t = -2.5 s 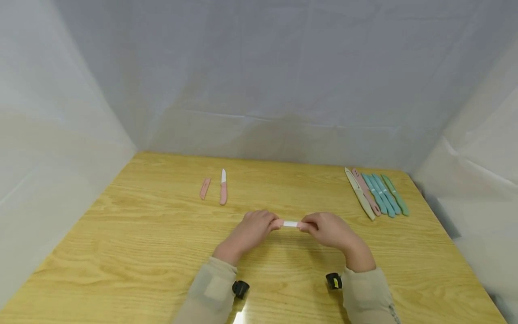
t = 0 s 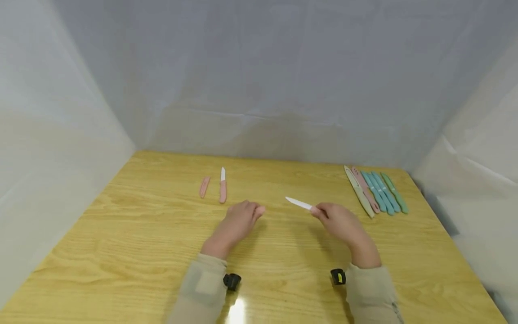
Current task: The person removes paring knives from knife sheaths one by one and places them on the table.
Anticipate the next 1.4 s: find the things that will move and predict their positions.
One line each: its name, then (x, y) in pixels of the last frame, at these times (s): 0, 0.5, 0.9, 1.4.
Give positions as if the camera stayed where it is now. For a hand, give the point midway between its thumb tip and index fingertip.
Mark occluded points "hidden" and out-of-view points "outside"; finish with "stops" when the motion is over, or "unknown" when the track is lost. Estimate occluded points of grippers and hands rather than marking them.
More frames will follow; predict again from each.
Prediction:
pink paring knife with white blade: (312, 209) (298, 194) (281, 179) (273, 175)
small pink knife sheath: (259, 212) (252, 195) (247, 179) hidden
left hand: (256, 209) (247, 193) (240, 181) (242, 176)
right hand: (305, 213) (291, 196) (275, 181) (264, 181)

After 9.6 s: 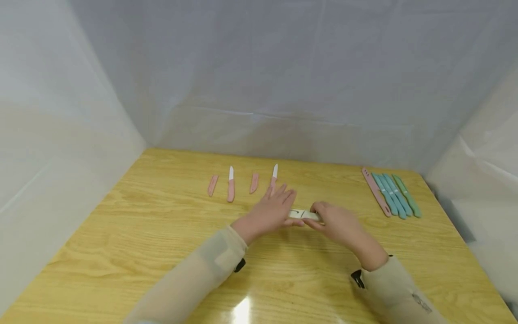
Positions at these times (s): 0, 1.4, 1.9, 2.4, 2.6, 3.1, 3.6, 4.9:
left hand: (292, 205) (286, 223) stops

